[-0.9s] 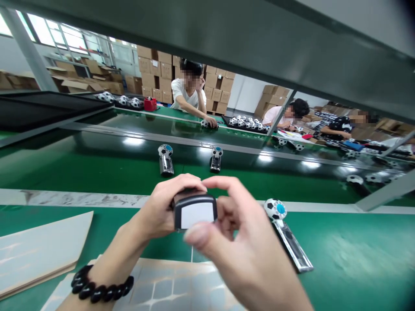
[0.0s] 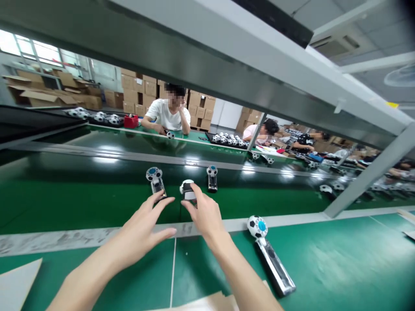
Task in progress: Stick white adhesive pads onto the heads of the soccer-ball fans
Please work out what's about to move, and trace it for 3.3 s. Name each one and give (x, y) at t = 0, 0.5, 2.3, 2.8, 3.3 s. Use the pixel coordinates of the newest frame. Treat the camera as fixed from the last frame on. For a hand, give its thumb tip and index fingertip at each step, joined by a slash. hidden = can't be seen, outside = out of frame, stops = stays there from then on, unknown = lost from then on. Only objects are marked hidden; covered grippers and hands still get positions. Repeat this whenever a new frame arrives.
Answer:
black soccer-ball fan: (212, 178) (209, 184) (162, 254) (160, 259) (160, 264)
white adhesive pad: hidden hidden (219, 294) (187, 260) (188, 260)
left hand: (171, 226)/(173, 200) (174, 242)/(181, 203) (186, 251)/(189, 232) (184, 255)/(188, 235) (183, 255)/(188, 237)
right hand: (183, 204)/(189, 192) (207, 187)/(208, 187) (214, 273)/(231, 287) (188, 240)/(204, 257) (190, 239)/(201, 259)

